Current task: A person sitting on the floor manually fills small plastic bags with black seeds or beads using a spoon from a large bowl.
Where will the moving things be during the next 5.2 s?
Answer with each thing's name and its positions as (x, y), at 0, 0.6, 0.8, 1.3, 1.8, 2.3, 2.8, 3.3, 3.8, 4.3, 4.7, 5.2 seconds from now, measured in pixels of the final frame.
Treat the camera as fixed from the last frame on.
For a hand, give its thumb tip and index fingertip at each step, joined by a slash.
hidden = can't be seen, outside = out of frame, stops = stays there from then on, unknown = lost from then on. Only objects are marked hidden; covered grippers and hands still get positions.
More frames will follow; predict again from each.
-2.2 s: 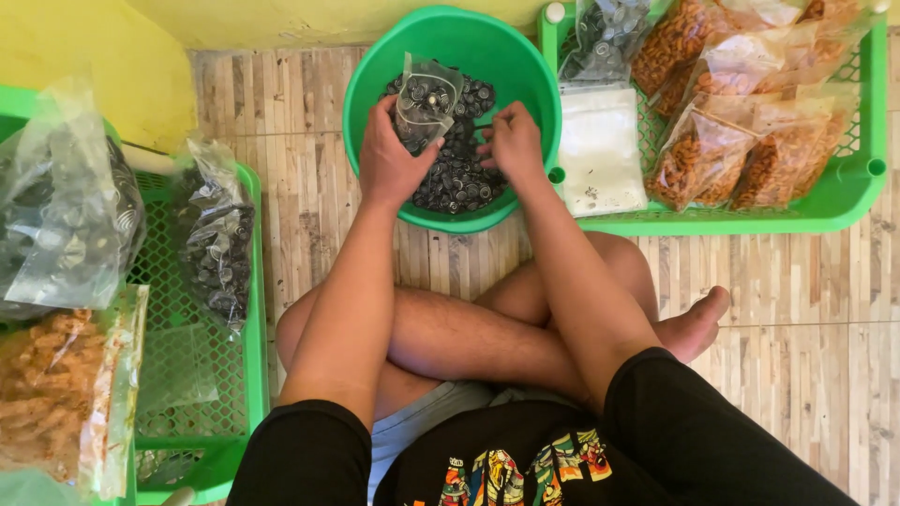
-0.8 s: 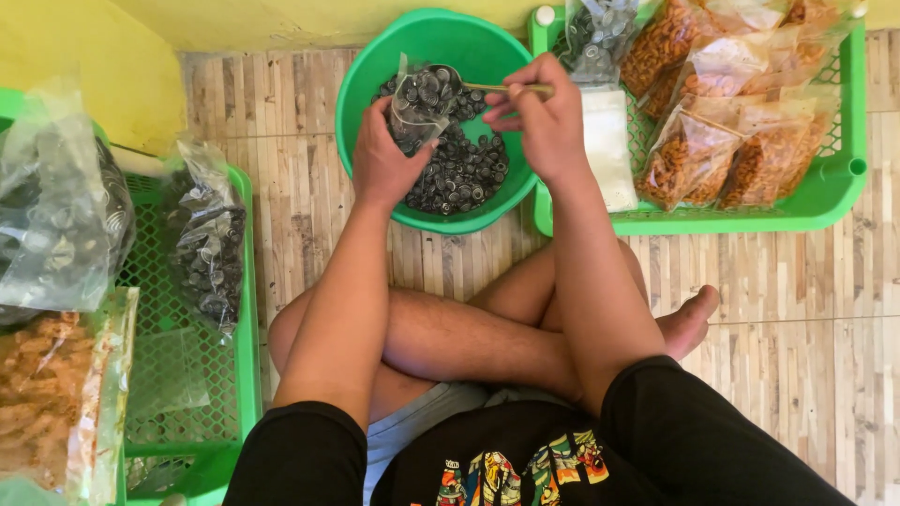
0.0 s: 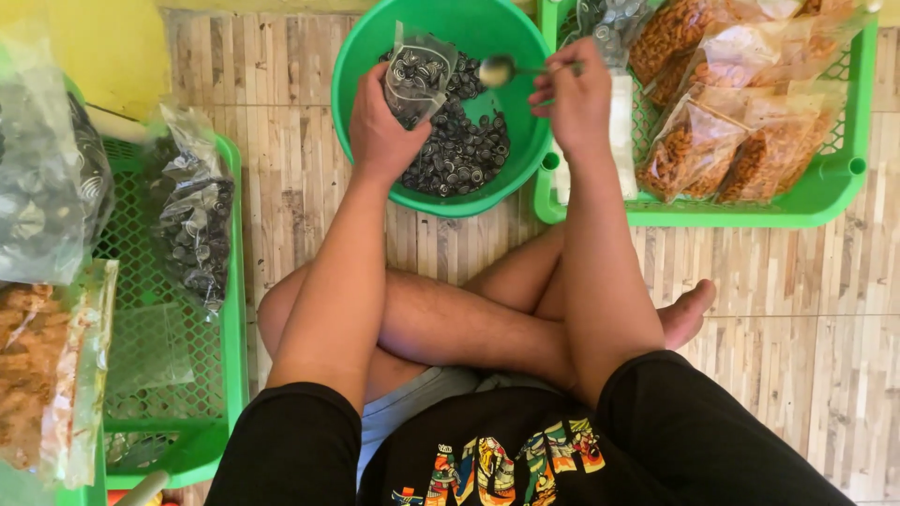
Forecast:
clear zip pouch of black snacks: (416, 79) (415, 80) (414, 80) (416, 80) (415, 83) (414, 75) (412, 69) (443, 73) (492, 90) (476, 88) (486, 96) (467, 85)
metal spoon: (523, 70) (465, 112) (467, 118) (494, 44) (480, 56) (529, 30) (469, 126) (471, 149) (473, 170) stops
left hand: (430, 117)/(391, 69) (429, 116)/(391, 72) (427, 118)/(390, 72) (430, 116)/(388, 71) (431, 115)/(389, 69) (429, 113)/(383, 67) (433, 101)/(381, 59) (484, 110)/(407, 63) (493, 159)/(454, 68) (486, 147)/(466, 98) (502, 162)/(466, 85) (487, 136)/(465, 100)
right hand: (559, 68)/(553, 63) (485, 109)/(480, 103) (490, 110)/(488, 100) (549, 55)/(542, 51) (524, 62)/(516, 59) (574, 48)/(568, 40) (491, 146)/(490, 133) (429, 150)/(463, 79) (478, 154)/(498, 82) (472, 146)/(485, 101) (494, 156)/(506, 117) (479, 139)/(492, 101)

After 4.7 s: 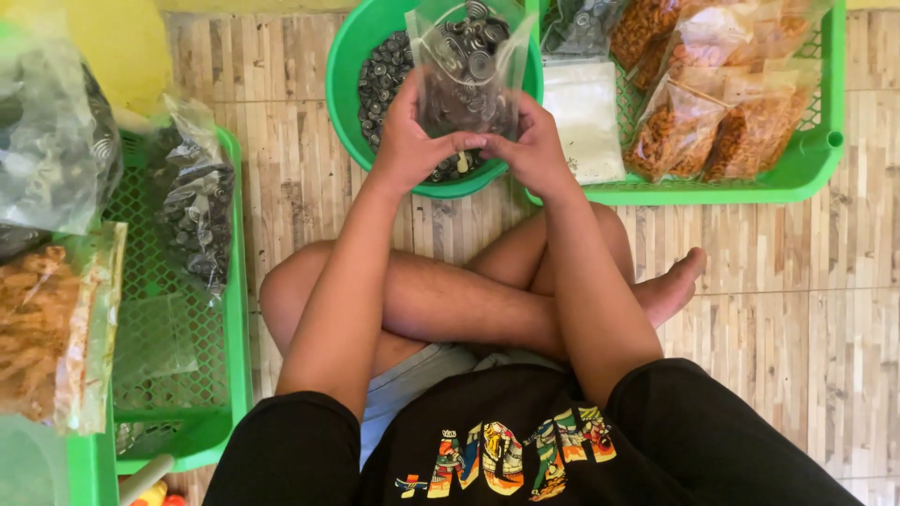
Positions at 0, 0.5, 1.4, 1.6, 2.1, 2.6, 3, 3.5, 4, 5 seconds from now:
clear zip pouch of black snacks: (467, 76) (449, 69) (445, 67) (448, 68) (445, 69) (445, 68) (442, 64) (449, 64) (461, 71) (466, 65)
left hand: (483, 136)/(447, 66) (470, 116)/(449, 84) (463, 107)/(445, 85) (463, 108)/(447, 92) (457, 107)/(443, 87) (455, 104)/(442, 88) (448, 94)/(439, 86) (455, 100)/(445, 85) (475, 131)/(455, 96) (474, 108)/(462, 95)
right hand: (477, 135)/(487, 98) (464, 121)/(475, 85) (454, 123)/(466, 86) (461, 115)/(469, 86) (459, 115)/(468, 85) (456, 119)/(466, 84) (471, 108)/(469, 79) (464, 113)/(475, 76) (469, 111)/(480, 78) (477, 100)/(488, 70)

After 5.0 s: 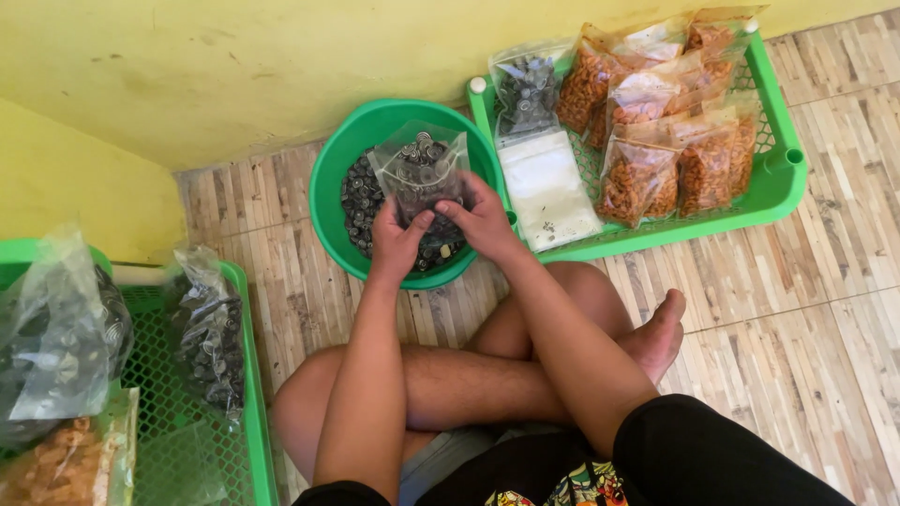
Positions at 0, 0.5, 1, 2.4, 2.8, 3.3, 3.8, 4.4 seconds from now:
clear zip pouch of black snacks: (422, 176) (426, 186) (430, 212) (433, 227) stops
left hand: (436, 209)/(425, 199) (421, 200)/(424, 200) (424, 197)/(425, 201) (403, 190)/(420, 205) (418, 191)/(425, 202) (414, 192)/(420, 199) (406, 189)/(423, 201) (411, 185)/(424, 200)
right hand: (437, 202)/(442, 175) (438, 204)/(443, 180) (435, 198)/(434, 192) (444, 189)/(442, 194) (439, 194)/(442, 198) (436, 190)/(437, 192) (454, 185)/(447, 194) (443, 185)/(441, 190)

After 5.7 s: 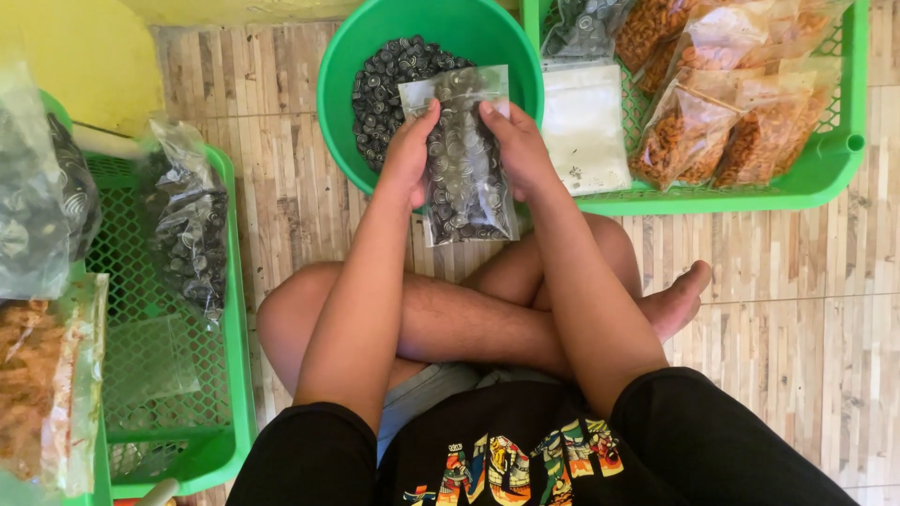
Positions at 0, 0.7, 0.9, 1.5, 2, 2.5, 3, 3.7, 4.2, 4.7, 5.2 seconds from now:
clear zip pouch of black snacks: (460, 156) (462, 157) (467, 159) (461, 150) (456, 138) (464, 120) (464, 127) (455, 121) (460, 152) stops
left hand: (441, 93)/(453, 112) (447, 99)/(453, 113) (440, 97)/(449, 110) (415, 99)/(442, 108) (401, 96)/(436, 82) (420, 129)/(448, 78) (473, 127)/(456, 83) (420, 85)/(418, 79) (449, 104)/(456, 108) (448, 109)/(454, 113) (445, 107)/(451, 114)
right hand: (481, 100)/(476, 110) (479, 102)/(480, 115) (513, 104)/(506, 116) (480, 119)/(474, 99) (490, 110)/(478, 99) (507, 108)/(478, 74) (499, 102)/(487, 104) (460, 121)/(459, 106) (469, 126)/(466, 131) (470, 128)/(469, 135) (472, 131)/(479, 138)

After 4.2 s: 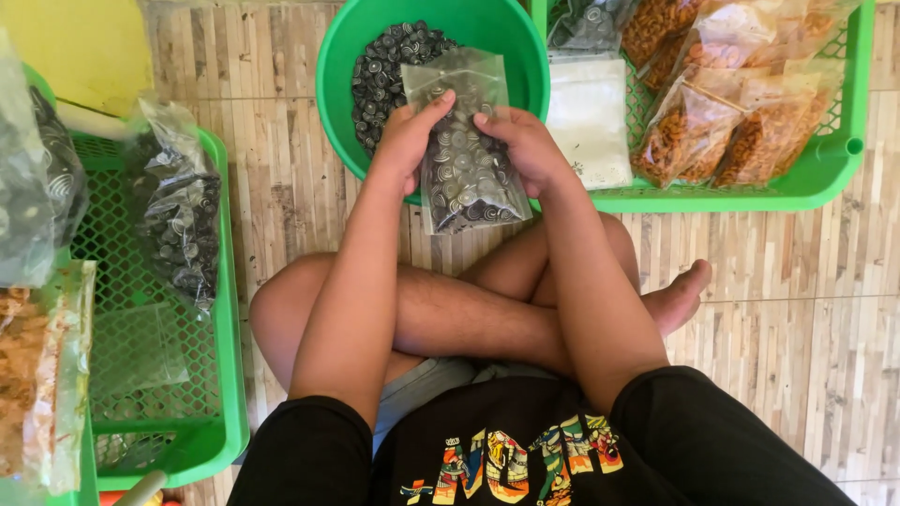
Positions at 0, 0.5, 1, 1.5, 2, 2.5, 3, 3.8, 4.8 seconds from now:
clear zip pouch of black snacks: (464, 143) (466, 146) (466, 146) (459, 153) (458, 154) (463, 113) (466, 125) (470, 132) (465, 125)
left hand: (456, 94)/(461, 99) (454, 99)/(458, 103) (450, 97)/(455, 105) (431, 85)/(443, 97) (428, 83)/(444, 96) (405, 88)/(438, 67) (420, 96)/(454, 86) (465, 116)/(446, 97) (460, 99)/(440, 100)
right hand: (475, 117)/(471, 123) (475, 119)/(473, 127) (477, 122)/(484, 130) (467, 132)/(462, 129) (467, 133)/(461, 129) (494, 110)/(484, 88) (511, 104)/(499, 86) (488, 113)/(489, 102) (510, 100)/(519, 103)

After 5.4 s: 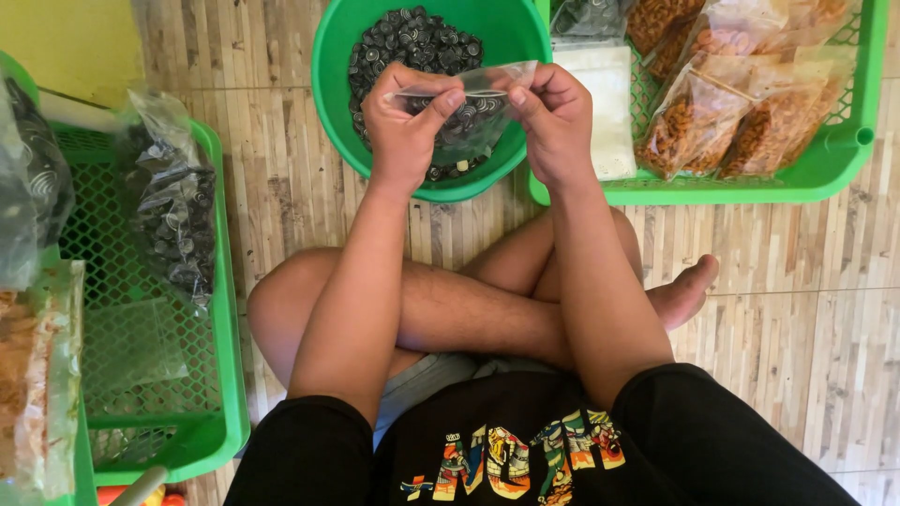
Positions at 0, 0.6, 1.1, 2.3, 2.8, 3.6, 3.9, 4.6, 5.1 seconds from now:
clear zip pouch of black snacks: (467, 112) (468, 116) (469, 117) (470, 125) (465, 128) (468, 134) (472, 135) (476, 136) (482, 133)
left hand: (462, 90)/(442, 88) (463, 88)/(441, 88) (463, 90)/(439, 88) (473, 98)/(448, 94) (469, 96)/(444, 95) (478, 104)/(448, 102) (481, 105)/(450, 102) (480, 105)/(447, 104) (489, 107)/(473, 105)
right hand: (510, 90)/(517, 93) (503, 93)/(501, 90) (505, 95)/(510, 98) (484, 108)/(494, 110) (478, 107)/(487, 107) (472, 118)/(483, 109) (476, 113)/(485, 109) (484, 113)/(495, 109) (489, 112)/(499, 107)

